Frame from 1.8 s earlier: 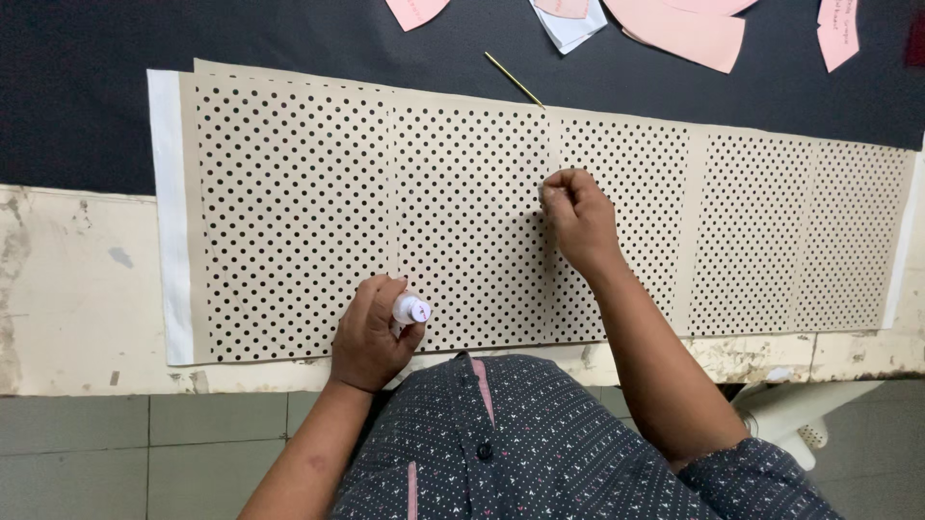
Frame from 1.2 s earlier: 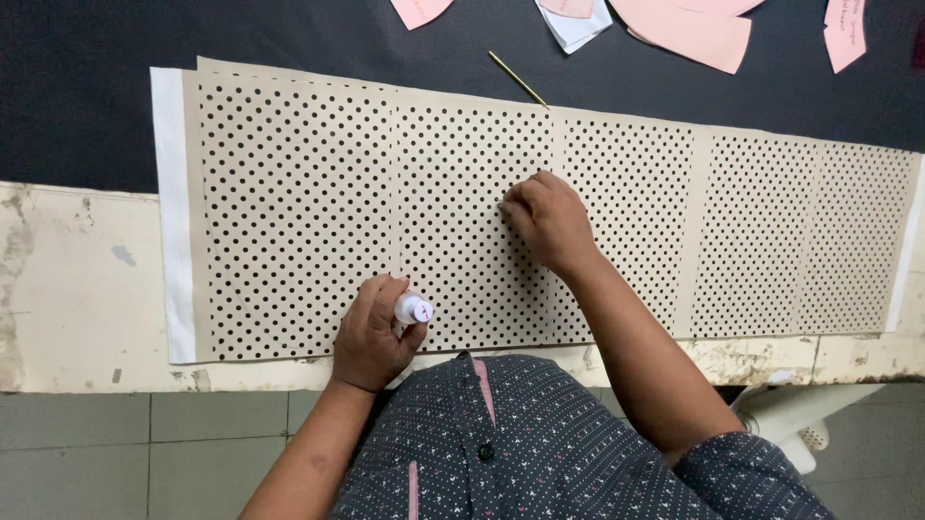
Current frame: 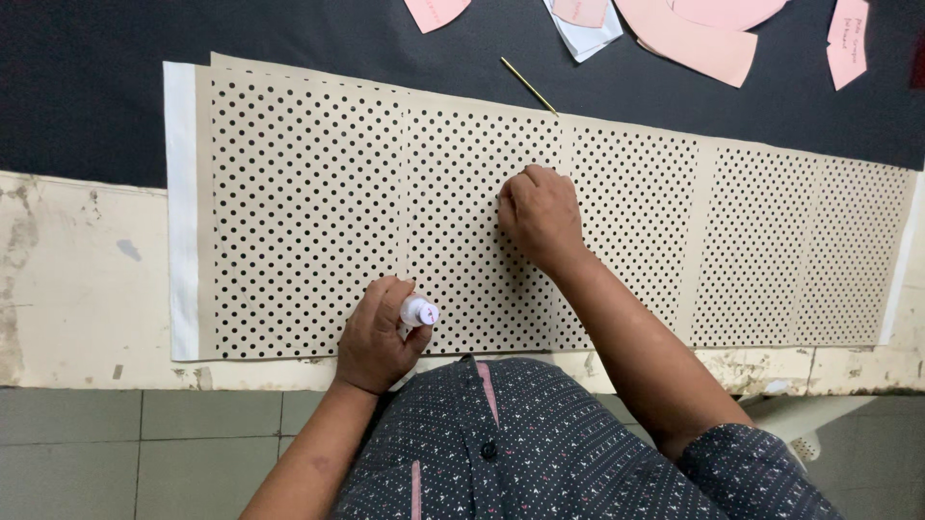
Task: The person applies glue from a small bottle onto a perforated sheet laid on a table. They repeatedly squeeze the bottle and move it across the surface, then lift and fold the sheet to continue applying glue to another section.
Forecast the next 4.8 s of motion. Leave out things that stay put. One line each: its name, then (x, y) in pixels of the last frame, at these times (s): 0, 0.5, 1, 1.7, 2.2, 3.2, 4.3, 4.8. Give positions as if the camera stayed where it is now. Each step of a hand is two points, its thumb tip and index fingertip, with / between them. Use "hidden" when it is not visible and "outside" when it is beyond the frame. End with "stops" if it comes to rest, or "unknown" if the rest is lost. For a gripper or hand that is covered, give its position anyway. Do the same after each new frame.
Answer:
small white-capped bottle: (415, 312) (415, 312) (413, 311) (411, 316) (399, 321) (569, 438) (632, 370) (567, 288)
small whitish applicator swab: (505, 201) (499, 202) (526, 198) (568, 191) (560, 361) (642, 408) (637, 355) (647, 290)
left hand: (433, 317)/(407, 285) (432, 318)/(406, 285) (432, 318)/(405, 285) (431, 320)/(404, 288) (423, 331)/(404, 299) (580, 450)/(568, 423) (620, 376)/(644, 355) (587, 301)/(576, 269)
right hand: (506, 198)/(511, 201) (504, 204)/(509, 203) (498, 198)/(502, 198) (578, 188)/(574, 188) (566, 367)/(561, 358) (651, 414)/(639, 399) (642, 357)/(631, 348) (649, 293)/(643, 292)

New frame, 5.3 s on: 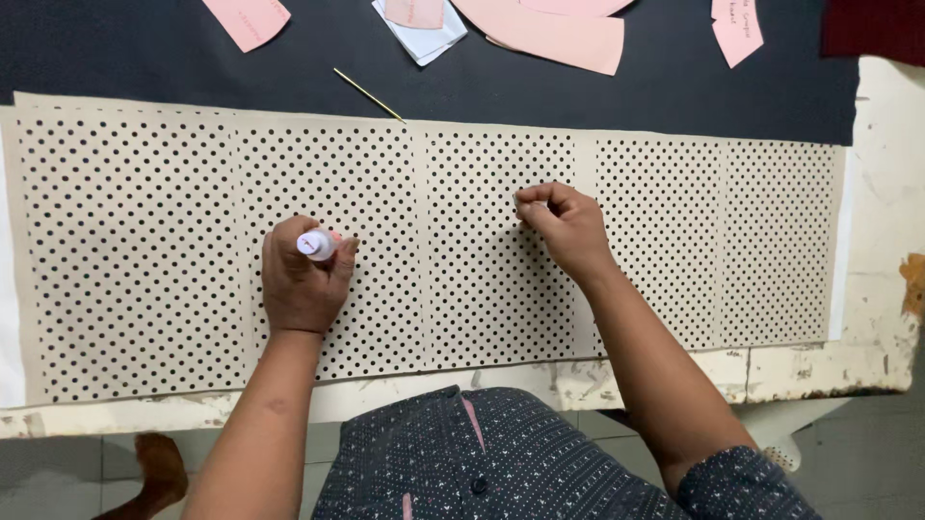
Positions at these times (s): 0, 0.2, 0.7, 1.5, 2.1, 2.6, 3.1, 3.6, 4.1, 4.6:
small whitish applicator swab: (532, 204) (518, 169) (494, 149) (496, 147) (482, 159) (509, 166) (487, 175) (483, 176) (498, 155) (507, 169)
right hand: (527, 205)/(520, 199) (512, 172)/(511, 166) (486, 153)/(491, 149) (495, 147)/(501, 149) (482, 155)/(488, 156) (509, 166)/(512, 165) (484, 180)/(486, 177) (479, 178)/(487, 178) (492, 157)/(499, 160) (502, 172)/(505, 178)

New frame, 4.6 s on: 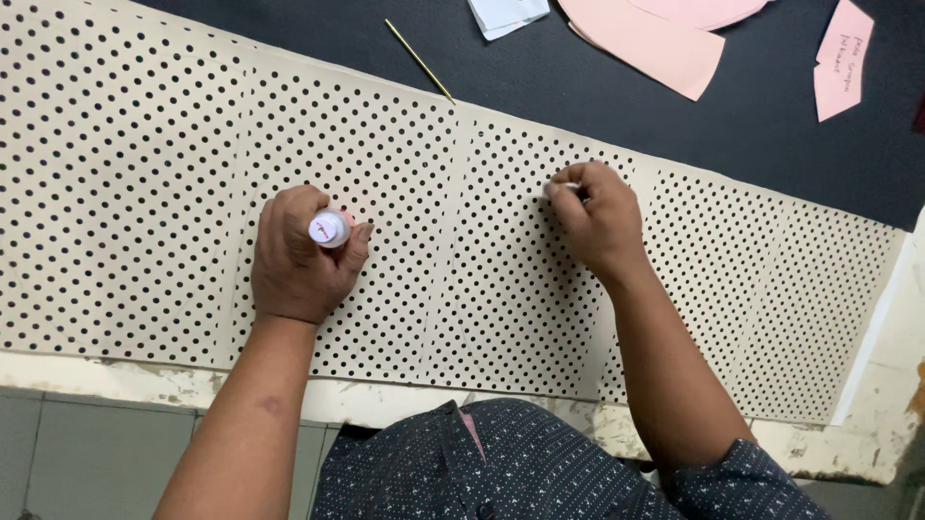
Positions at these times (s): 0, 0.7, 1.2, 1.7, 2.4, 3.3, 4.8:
small whitish applicator swab: (561, 186) (534, 210) (532, 206) (532, 223) (535, 202) (508, 235) (517, 264)
right hand: (555, 188)/(556, 195) (529, 215)/(532, 214) (528, 206)/(530, 208) (526, 228)/(531, 227) (530, 204)/(536, 204) (509, 236)/(514, 235) (516, 269)/(527, 272)

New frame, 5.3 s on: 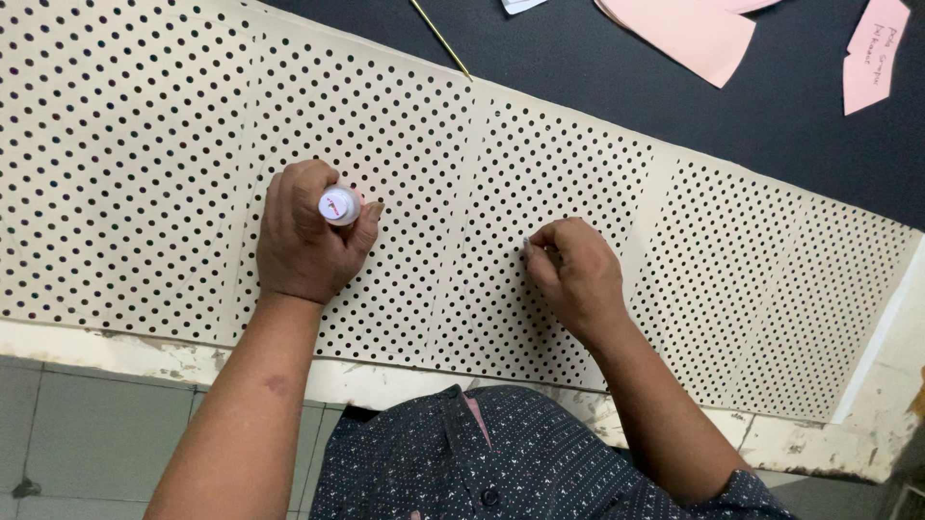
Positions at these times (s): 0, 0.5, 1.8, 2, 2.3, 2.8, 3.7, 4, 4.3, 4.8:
small white-capped bottle: (343, 205) (343, 205) (400, 293) (467, 359) (499, 376) (474, 348) (410, 345) stops
small whitish applicator swab: (530, 244) (517, 235) (571, 390) (545, 391) (543, 378) (540, 328) (519, 260) (550, 258) (525, 287) (526, 271)
left hand: (376, 203)/(332, 175) (377, 202)/(330, 176) (423, 312)/(406, 277) (471, 379)/(473, 337) (491, 380)/(513, 350) (471, 357)/(482, 322) (443, 349)/(423, 318) stops
right hand: (530, 247)/(540, 250) (520, 239)/(529, 236) (574, 393)/(562, 385) (550, 405)/(539, 385) (540, 388)/(532, 377) (542, 335)/(535, 334) (522, 265)/(529, 267) (552, 262)/(554, 266) (527, 292)/(532, 291) (527, 279)/(534, 277)

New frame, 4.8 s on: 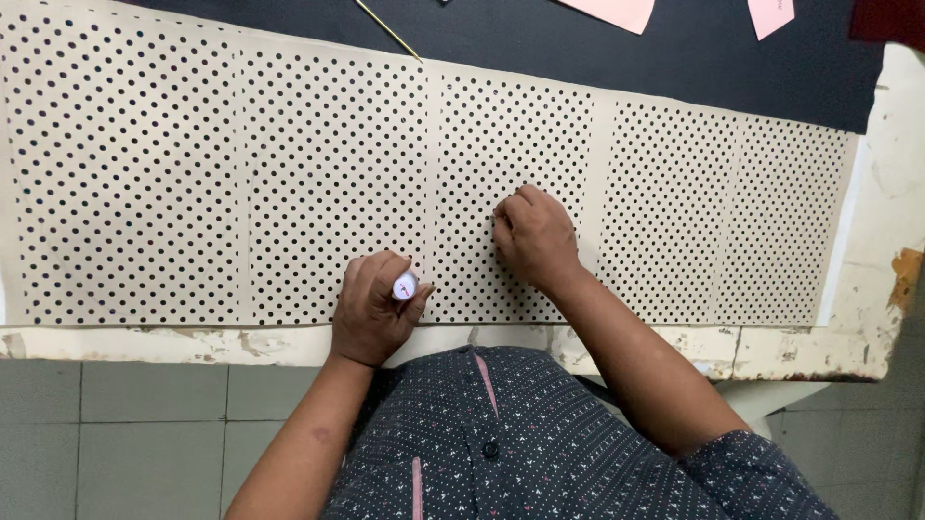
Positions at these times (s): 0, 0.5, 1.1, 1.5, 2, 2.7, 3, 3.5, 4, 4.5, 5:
small whitish applicator swab: (497, 215) (515, 223) (494, 234) (529, 233) (505, 244) (517, 242) (530, 233) (531, 243) (535, 243) (545, 237) (552, 221)
right hand: (499, 221)/(505, 220) (515, 225)/(520, 227) (496, 236)/(503, 236) (532, 232)/(537, 236) (507, 245)/(513, 245) (519, 245)/(523, 244) (531, 236)/(536, 237) (530, 242)/(536, 242) (538, 246)/(543, 246) (544, 239)/(550, 240) (552, 222)/(560, 226)

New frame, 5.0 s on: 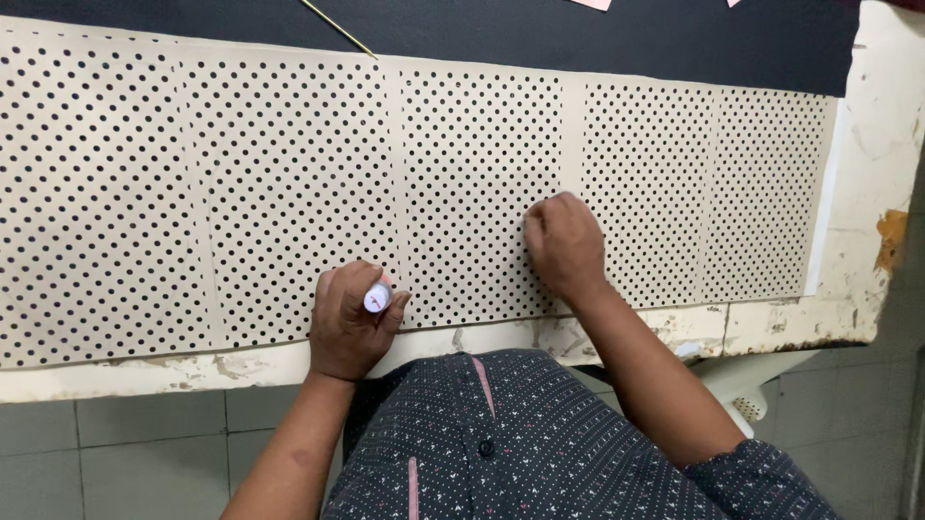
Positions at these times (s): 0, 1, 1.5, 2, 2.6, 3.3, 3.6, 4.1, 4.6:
small white-capped bottle: (377, 296) (377, 296) (377, 297) (375, 298) (375, 299) (373, 300) (374, 299) (370, 316) (306, 416)
small whitish applicator swab: (528, 215) (520, 218) (523, 204) (546, 186) (527, 211) (523, 191) (532, 183) (497, 258) hidden
left hand: (405, 294)/(376, 269) (404, 294)/(375, 269) (403, 295)/(374, 271) (401, 296)/(373, 272) (402, 298)/(373, 273) (402, 297)/(371, 273) (400, 298)/(371, 273) (398, 325)/(374, 294) (341, 427)/(307, 396)
right hand: (527, 216)/(536, 219) (523, 221)/(527, 219) (523, 208)/(526, 206) (551, 188)/(553, 188) (531, 210)/(533, 203) (527, 196)/(527, 191) (537, 184)/(537, 182) (503, 262)/(492, 247) (436, 261)/(439, 251)

